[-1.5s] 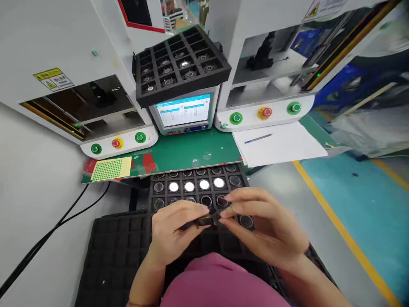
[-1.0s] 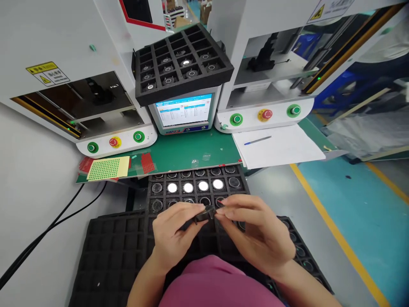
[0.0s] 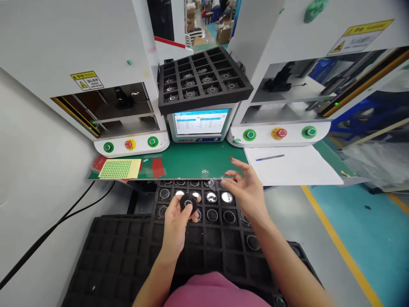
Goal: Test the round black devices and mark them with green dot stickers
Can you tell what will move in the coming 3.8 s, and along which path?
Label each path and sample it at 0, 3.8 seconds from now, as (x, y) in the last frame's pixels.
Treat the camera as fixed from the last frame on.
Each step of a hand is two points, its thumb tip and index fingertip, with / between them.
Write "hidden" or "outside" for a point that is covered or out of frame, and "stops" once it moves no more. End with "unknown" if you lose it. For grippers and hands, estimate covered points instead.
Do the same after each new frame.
round black watch-like device: (188, 203) (139, 274)
left hand: (195, 200)/(190, 201) (131, 274)/(142, 257)
right hand: (221, 179)/(230, 163) (202, 242)/(207, 224)

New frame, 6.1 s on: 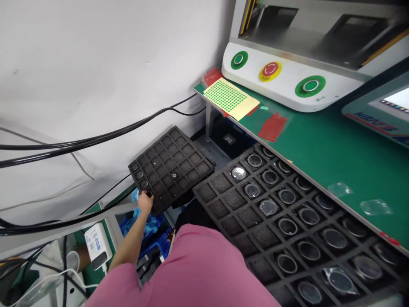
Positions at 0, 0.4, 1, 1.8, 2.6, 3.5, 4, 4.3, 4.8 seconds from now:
round black watch-like device: (148, 194) (196, 179) (299, 226) (322, 225) (360, 266) (350, 284) (358, 298) (365, 300) (385, 304)
left hand: (152, 189)/(148, 188) (194, 174)/(198, 174) (281, 217)/(286, 214) (313, 223)/(331, 214) (326, 259)/(386, 271) outside outside outside outside

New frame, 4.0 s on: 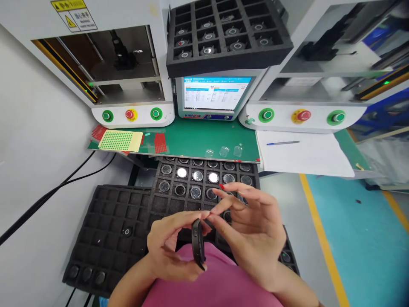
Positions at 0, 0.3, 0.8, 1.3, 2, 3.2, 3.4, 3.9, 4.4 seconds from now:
round black watch-like device: (198, 243) (197, 241) (196, 231) (195, 230) (192, 211) (201, 221) (206, 226) (205, 231) (196, 226)
left hand: (209, 265)/(200, 216) (207, 259)/(199, 211) (207, 260)/(200, 210) (210, 262)/(202, 210) (184, 212)/(208, 197) (212, 230)/(223, 215) (217, 236)/(225, 217) (217, 238)/(229, 224) (185, 204)/(204, 229)
right hand: (210, 213)/(241, 195) (218, 217)/(246, 203) (208, 249)/(217, 207) (208, 249)/(216, 207) (236, 210)/(223, 186) (208, 217)/(212, 204) (210, 210)/(214, 204) (209, 227)/(214, 212) (225, 213)/(237, 202)

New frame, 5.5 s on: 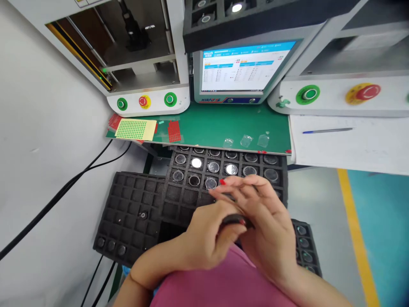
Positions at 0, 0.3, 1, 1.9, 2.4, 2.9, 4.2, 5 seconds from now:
round black watch-like device: (142, 215) (142, 215) (140, 220) (166, 203) (201, 228) (202, 212) (204, 212) (203, 206)
round black watch-like device: (233, 222) (208, 208) (206, 215) stops
left hand: (240, 221)/(242, 220) (209, 207)/(211, 205) (144, 215)/(140, 214) (187, 200)/(183, 189) (224, 247)/(211, 204) (221, 235)/(210, 187) (221, 237)/(222, 194) (207, 198)/(215, 205)
right hand: (241, 192)/(246, 185) (262, 184)/(278, 183) (238, 191)/(258, 189) (193, 202)/(209, 184) (213, 208)/(218, 185) (225, 190)/(238, 183) (218, 217)/(231, 196) (219, 203)/(204, 188)

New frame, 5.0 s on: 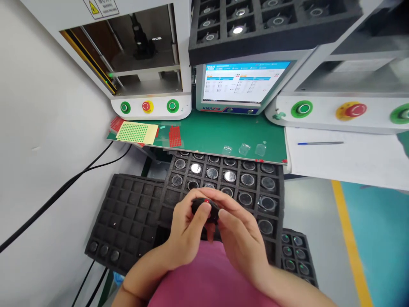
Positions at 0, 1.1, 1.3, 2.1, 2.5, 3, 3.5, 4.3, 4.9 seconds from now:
round black watch-like device: (206, 209) (223, 223) (216, 230) (224, 238) (225, 246) (223, 248) (233, 254) (270, 214) (263, 211)
round black watch-like device: (205, 221) (205, 221) (205, 221) (205, 221) (205, 221) (205, 221) (205, 221) (210, 217) (215, 211)
left hand: (208, 203)/(215, 210) (228, 224)/(232, 227) (211, 210)/(226, 236) (220, 210)/(235, 255) (221, 217)/(235, 258) (218, 220)/(234, 264) (226, 225)/(244, 268) (209, 224)/(217, 216) (220, 202)/(212, 205)
right hand: (219, 207)/(206, 193) (236, 203)/(217, 199) (219, 258)/(248, 206) (220, 256)/(267, 207) (236, 271)/(268, 223) (237, 274)/(266, 242) (244, 279)/(274, 247) (260, 219)/(289, 218) (256, 215)/(278, 211)

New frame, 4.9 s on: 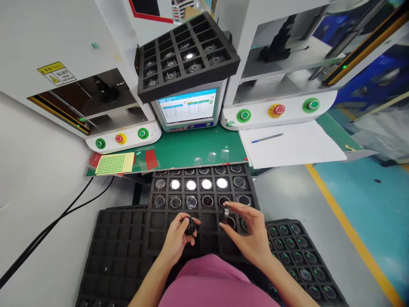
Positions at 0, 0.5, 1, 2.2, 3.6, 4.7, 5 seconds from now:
round black watch-like device: (226, 214) (211, 192) stops
round black watch-like device: (189, 226) (185, 223) (184, 220) (204, 224) (216, 227) stops
left hand: (192, 216)/(190, 220) (185, 208)/(190, 216) (184, 211)/(191, 216) (203, 223)/(210, 218) (215, 235)/(221, 211) (218, 236)/(224, 213) (214, 231)/(220, 218)
right hand: (224, 220)/(237, 211) (213, 197)/(210, 188) (193, 202)/(181, 202) (204, 206)/(194, 210) (218, 214)/(211, 216) (219, 216)/(211, 218) (219, 221)/(211, 220)

